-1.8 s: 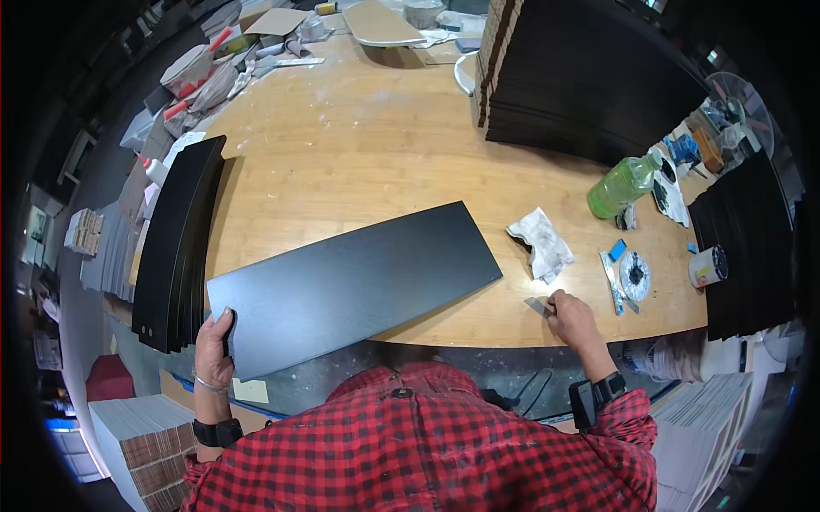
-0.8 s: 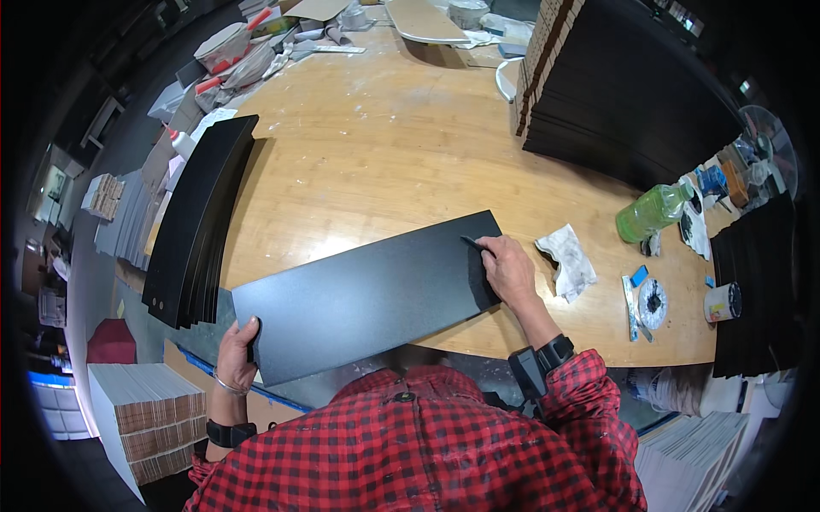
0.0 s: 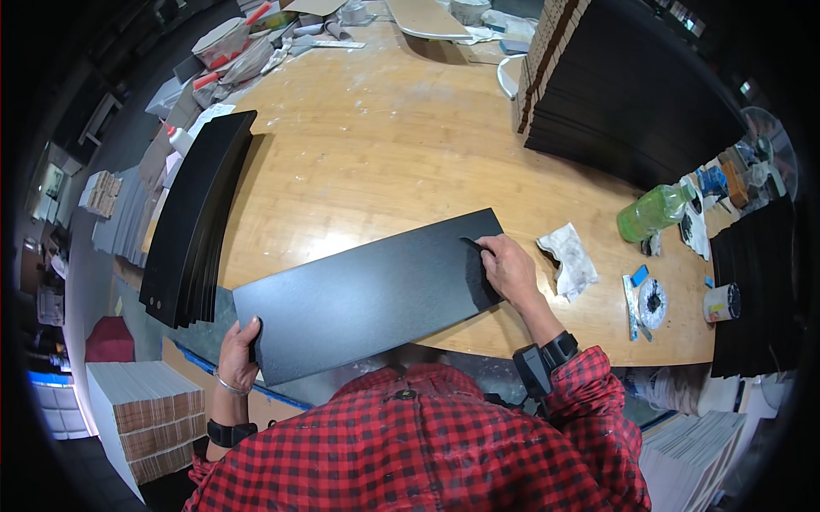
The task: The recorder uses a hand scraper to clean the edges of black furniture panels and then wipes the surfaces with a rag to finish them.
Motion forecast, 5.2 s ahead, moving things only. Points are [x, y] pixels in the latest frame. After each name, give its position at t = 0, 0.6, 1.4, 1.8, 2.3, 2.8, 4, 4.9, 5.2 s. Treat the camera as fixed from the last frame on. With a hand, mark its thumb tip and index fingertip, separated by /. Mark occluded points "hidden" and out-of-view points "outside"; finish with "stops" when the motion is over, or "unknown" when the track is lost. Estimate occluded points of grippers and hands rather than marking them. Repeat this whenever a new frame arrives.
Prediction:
black furniture panel: [372, 294] [373, 294] [375, 296] [375, 296] [375, 295] [380, 296] [379, 291] [400, 269] [403, 269]
metal scraper blade: [473, 243] [474, 242] [472, 242] [471, 244] [468, 246] [437, 243] [387, 351] [373, 306] [356, 319]
left hand: [254, 316]/[263, 309] [256, 316]/[265, 309] [256, 318]/[265, 312] [257, 318]/[266, 312] [257, 317]/[266, 311] [261, 322]/[266, 311] [251, 309]/[263, 301] [288, 277]/[299, 266] [299, 276]/[308, 268]
right hand: [488, 252]/[483, 243] [487, 253]/[480, 245] [485, 254]/[475, 237] [485, 256]/[474, 239] [483, 256]/[473, 241] [454, 248]/[442, 238] [409, 338]/[395, 341] [392, 308]/[379, 305] [380, 321]/[365, 320]

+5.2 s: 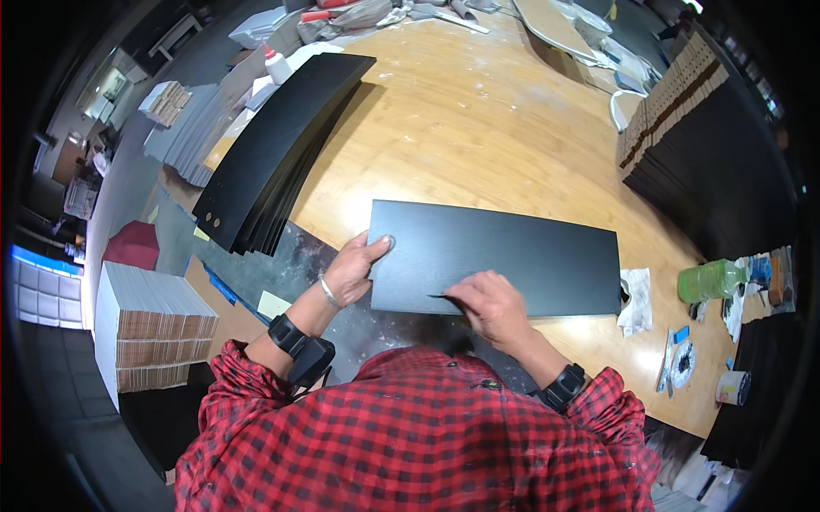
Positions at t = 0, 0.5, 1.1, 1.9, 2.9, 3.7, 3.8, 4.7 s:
black furniture panel: [497, 261] [469, 253] [482, 238] [495, 227] [457, 264] [491, 253] [476, 262] [478, 271]
metal scraper blade: [442, 297] [478, 302] [657, 343] stops
white rag: [635, 301] [635, 301] [638, 294] [411, 310] [582, 239] [397, 309] [413, 291] [540, 209]
left hand: [391, 237]/[399, 231] [350, 245]/[359, 236] [376, 270]/[376, 273] [394, 269]/[401, 281] [343, 287]/[342, 286] [362, 284]/[377, 286] [353, 288]/[371, 293] [329, 267]/[387, 281]
right hand: [463, 306]/[450, 301] [495, 312]/[489, 304] [608, 307]/[628, 291] [394, 342]/[375, 320] [580, 261]/[583, 250] [410, 318]/[394, 297] [426, 305]/[409, 282] [515, 223]/[517, 204]

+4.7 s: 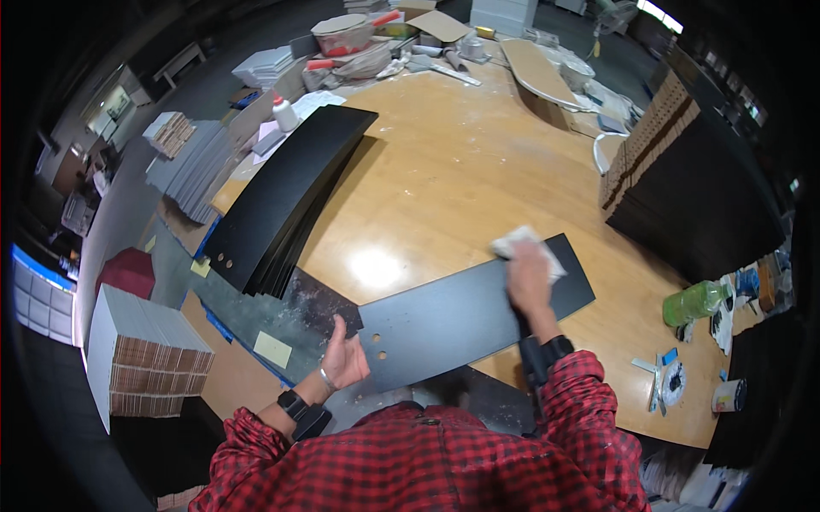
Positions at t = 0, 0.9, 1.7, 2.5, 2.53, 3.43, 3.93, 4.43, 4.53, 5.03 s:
black furniture panel: [471, 314] [472, 320] [359, 227] [285, 194] stops
white rag: [527, 253] [386, 300] [608, 300] [601, 301] [601, 302] [601, 302] [602, 301] [602, 296] [609, 297] [602, 294]
left hand: [334, 312]/[388, 325] [356, 347]/[360, 341] [237, 291]/[247, 283] [226, 260]/[193, 263] [229, 261]/[195, 262] [320, 176]/[305, 138] [322, 175]/[308, 140] [376, 229]/[369, 194] [349, 222]/[331, 188] [208, 267]/[198, 263]
right hand: [504, 268]/[506, 250] [398, 318]/[390, 296] [599, 311]/[609, 300] [593, 316]/[602, 299] [594, 317]/[603, 301] [598, 322]/[606, 307] [599, 322]/[607, 307] [599, 314]/[611, 298] stops

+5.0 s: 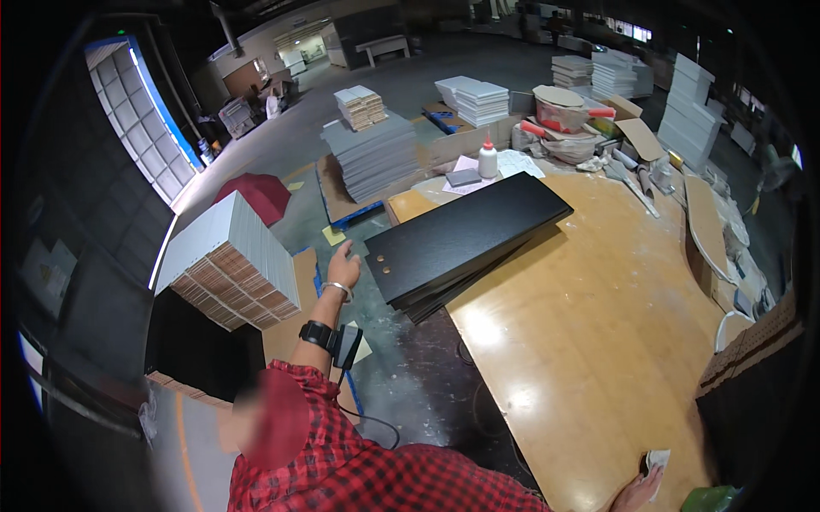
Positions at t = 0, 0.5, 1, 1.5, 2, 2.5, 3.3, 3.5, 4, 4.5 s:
white rag: [656, 463] [659, 466] [659, 465] [660, 466] [659, 474] [635, 483] [636, 490] [635, 492] [640, 490] [678, 511]
left hand: [364, 252]/[355, 242] [372, 240]/[372, 246] [379, 258]/[373, 265] [377, 253]/[374, 259] [379, 235]/[373, 227] [696, 331]/[723, 301] unknown
right hand: [642, 476]/[660, 468] [645, 477]/[661, 469] [646, 476]/[662, 468] [646, 477]/[662, 469] [641, 482]/[658, 471] [617, 499]/[637, 487] [614, 500]/[635, 492] [613, 501]/[634, 493] [619, 497]/[641, 490] outside/[672, 501]

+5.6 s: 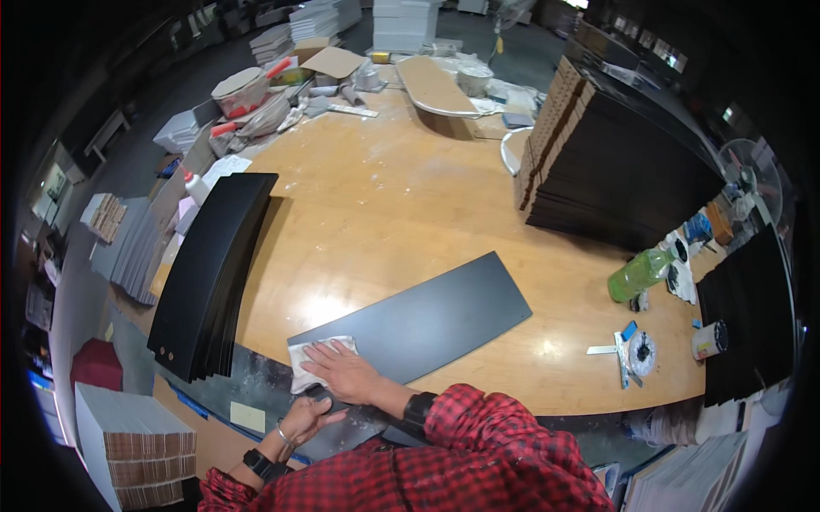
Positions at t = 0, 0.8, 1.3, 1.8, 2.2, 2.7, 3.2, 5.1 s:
black furniture panel: [416, 325] [416, 333] [406, 337] [398, 348] [381, 353] [383, 346] [403, 363] [395, 332]
metal scraper blade: [602, 349] [602, 349] [602, 349] [602, 349] [589, 337] [582, 349] [495, 298] [603, 359]
white rag: [318, 362] [314, 384] [324, 335] [529, 288] [583, 292] [583, 292] [583, 292] [571, 266]
left hand: [330, 400]/[336, 395] [274, 372]/[322, 370] [278, 365]/[334, 370] [297, 382]/[305, 381] [267, 356]/[269, 366] [268, 346]/[272, 356] [304, 384]/[303, 389] [292, 400]/[297, 396]
right hand: [334, 366]/[319, 351] [331, 396]/[313, 378] [336, 351]/[325, 331] [521, 309]/[526, 289] [594, 348]/[591, 333] [581, 358]/[583, 351] [498, 308]/[497, 302] [563, 271]/[563, 270]

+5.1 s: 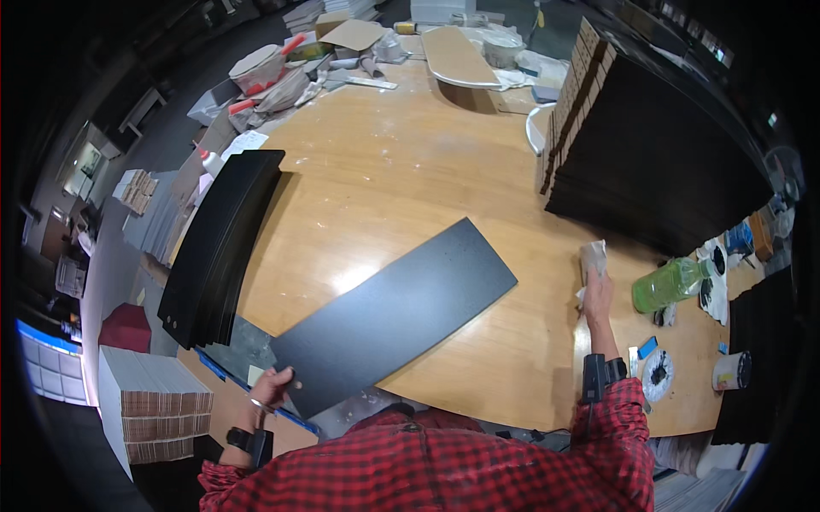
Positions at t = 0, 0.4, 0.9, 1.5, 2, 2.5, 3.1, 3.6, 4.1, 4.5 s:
black furniture panel: [395, 315] [409, 314] [395, 326] [386, 309] [204, 248] [219, 237] stops
white rag: [593, 262] [333, 331] [430, 267] [561, 290] [554, 295] [561, 294] [551, 294] [554, 340] stops
left hand: [287, 372]/[294, 368] [273, 348]/[321, 353] [268, 342]/[323, 348] [279, 345]/[292, 343] [151, 329]/[162, 323] [175, 316]/[154, 322] [269, 291]/[260, 254] [594, 95]/[591, 39] [630, 78]/[618, 46] [624, 90]/[622, 66]
right hand: [584, 268]/[586, 266] [344, 338]/[335, 319] [418, 289]/[414, 264] [545, 298]/[555, 277] [542, 308]/[552, 286] [553, 310]/[561, 289] [541, 314]/[550, 292] [537, 361]/[545, 337] stops

